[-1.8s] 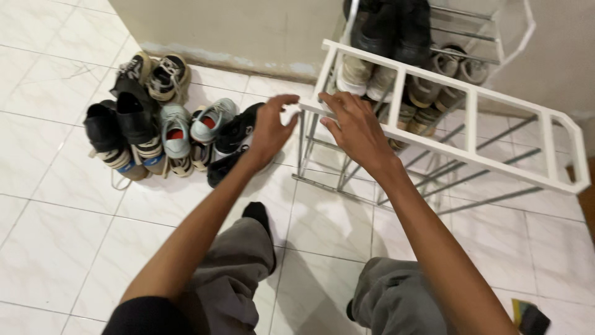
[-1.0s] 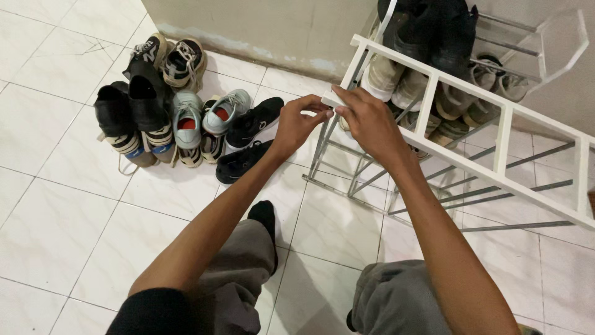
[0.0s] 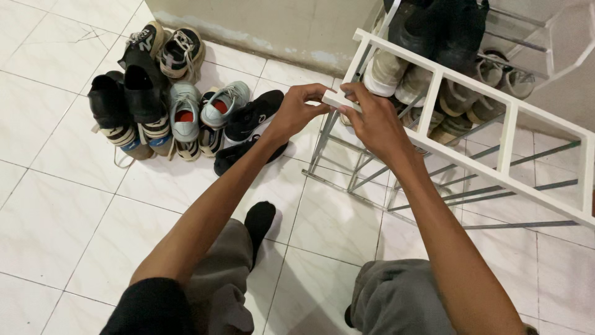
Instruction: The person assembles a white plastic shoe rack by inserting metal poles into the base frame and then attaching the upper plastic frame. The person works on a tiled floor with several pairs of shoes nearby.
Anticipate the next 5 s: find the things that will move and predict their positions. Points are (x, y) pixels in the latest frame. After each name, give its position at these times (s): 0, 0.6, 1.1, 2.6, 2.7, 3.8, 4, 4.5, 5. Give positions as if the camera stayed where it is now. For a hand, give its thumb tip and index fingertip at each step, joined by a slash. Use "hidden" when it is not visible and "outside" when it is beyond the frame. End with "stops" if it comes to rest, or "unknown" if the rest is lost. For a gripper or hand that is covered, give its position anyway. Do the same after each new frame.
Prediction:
left hand: (332, 107)/(336, 98) (334, 106)/(336, 94) (327, 106)/(330, 99) (327, 105)/(330, 91) (327, 106)/(329, 92) (328, 109)/(328, 90) (331, 110)/(331, 90) (333, 99)/(331, 93) (322, 85)/(329, 91)
right hand: (339, 107)/(345, 88) (345, 106)/(337, 85) (338, 109)/(336, 88) (337, 107)/(339, 94) (338, 109)/(339, 93) (337, 110)/(338, 94) (338, 110)/(337, 96) (339, 114)/(338, 96) (352, 95)/(349, 87)

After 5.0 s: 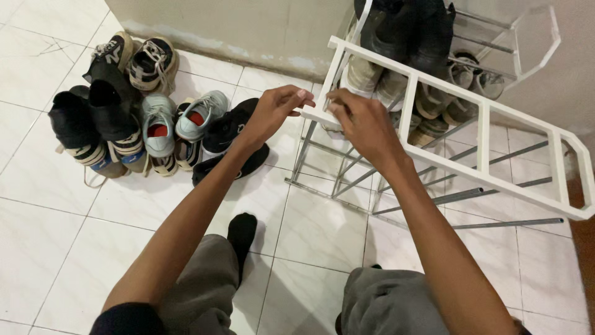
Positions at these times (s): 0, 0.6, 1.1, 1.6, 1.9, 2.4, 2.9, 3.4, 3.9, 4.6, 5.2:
white plastic shoe rack frame: (454, 130) (456, 126) (453, 121) (451, 119) (451, 119) (448, 117) (450, 119) (453, 126) stops
left hand: (303, 94)/(311, 99) (322, 89)/(328, 78) (323, 85)/(328, 76) (324, 82)/(325, 77) (323, 80)/(323, 74) (320, 80)/(322, 72) (316, 74)/(320, 72) (338, 64)/(337, 50) (335, 57)/(335, 52) (330, 55)/(339, 35) (322, 85)/(333, 80)
right hand: (332, 105)/(329, 96) (335, 72)/(328, 62) (333, 72)/(329, 60) (330, 71)/(333, 56) (328, 70)/(336, 54) (327, 68)/(327, 76) (335, 62)/(337, 66) (352, 52)/(341, 35) (357, 56)/(340, 35) (358, 54)/(344, 37) (359, 53)/(347, 36)

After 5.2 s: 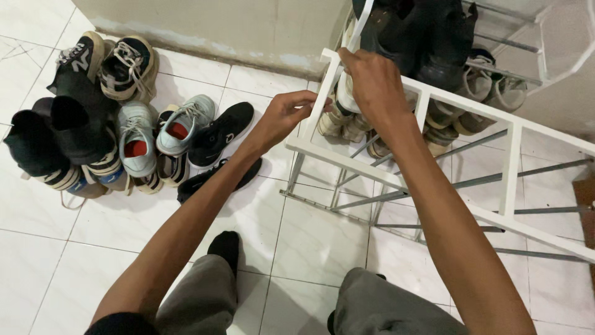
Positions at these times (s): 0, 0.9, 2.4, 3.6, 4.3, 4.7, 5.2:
left hand: (315, 109)/(328, 103) (317, 109)/(324, 98) (311, 100)/(317, 92) (321, 100)/(325, 93) stops
right hand: (357, 71)/(342, 50) (355, 67)/(342, 46) (314, 97)/(327, 75) (327, 91)/(333, 73) (327, 96)/(345, 82) (320, 99)/(331, 90) (322, 96)/(333, 86)

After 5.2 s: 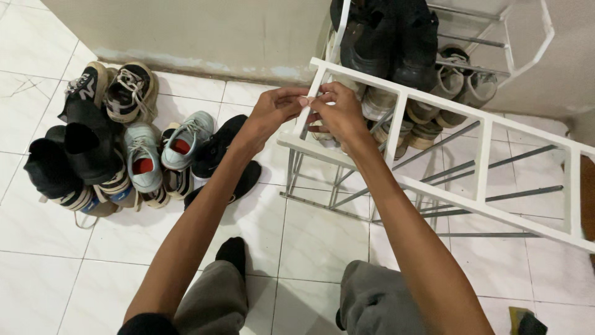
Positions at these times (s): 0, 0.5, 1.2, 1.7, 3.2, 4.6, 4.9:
white plastic shoe rack frame: (446, 151) (445, 166) (439, 168) (441, 166) (434, 160) stops
left hand: (305, 102)/(307, 94) (311, 107)/(313, 98) (361, 207)/(350, 192) (365, 184)/(357, 178) (362, 180)/(356, 180) (361, 187)/(343, 173) (358, 183)/(341, 157)
right hand: (305, 102)/(316, 92) (337, 127)/(339, 119) (376, 191)/(365, 167) (382, 189)/(366, 169) (378, 186)/(370, 162) (376, 190)/(367, 166) (376, 192)/(367, 168)

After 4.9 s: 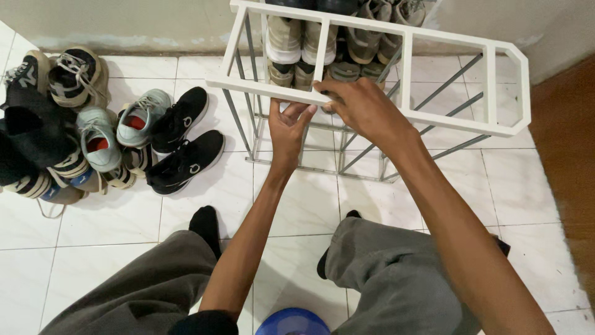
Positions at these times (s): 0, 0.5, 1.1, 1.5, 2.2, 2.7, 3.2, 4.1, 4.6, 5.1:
white plastic shoe rack frame: (375, 69) (380, 73) (384, 72) (385, 71) (384, 77) (384, 79) (383, 79) (386, 77) (382, 76) (381, 74)
left hand: (315, 108)/(295, 85) (317, 113)/(311, 100) (317, 113)/(311, 104) (313, 89)/(313, 83) (333, 66)/(321, 66) (330, 64)/(324, 65) (330, 64)/(321, 67) (330, 66)/(322, 70) (326, 64)/(317, 70) (324, 62)/(315, 66)
right hand: (329, 108)/(318, 86) (331, 112)/(320, 89) (334, 113)/(323, 89) (333, 111)/(324, 88) (342, 83)/(337, 72) (336, 79)/(333, 78) (333, 81)/(329, 79) (333, 73)/(331, 75) (311, 101)/(317, 84) (314, 118)/(327, 65)

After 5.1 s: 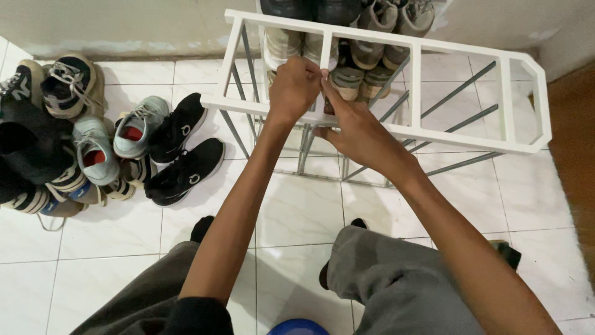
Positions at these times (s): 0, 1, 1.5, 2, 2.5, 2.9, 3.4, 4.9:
white plastic shoe rack frame: (384, 81) (385, 82) (386, 81) (387, 85) (394, 85) (394, 80) (390, 77) (378, 94)
left hand: (324, 70)/(315, 75) (328, 72)/(317, 75) (328, 71)/(317, 75) (272, 53)/(262, 52) (255, 74)/(235, 25) (253, 75)/(237, 25) (252, 70)/(236, 27) (319, 38)/(313, 61)
right hand: (316, 130)/(327, 76) (315, 128)/(317, 107) (318, 130)/(316, 107) (318, 121)/(321, 108) (309, 91)/(321, 93) (299, 80)/(314, 56) (295, 78)/(307, 47) (325, 32)/(325, 28)

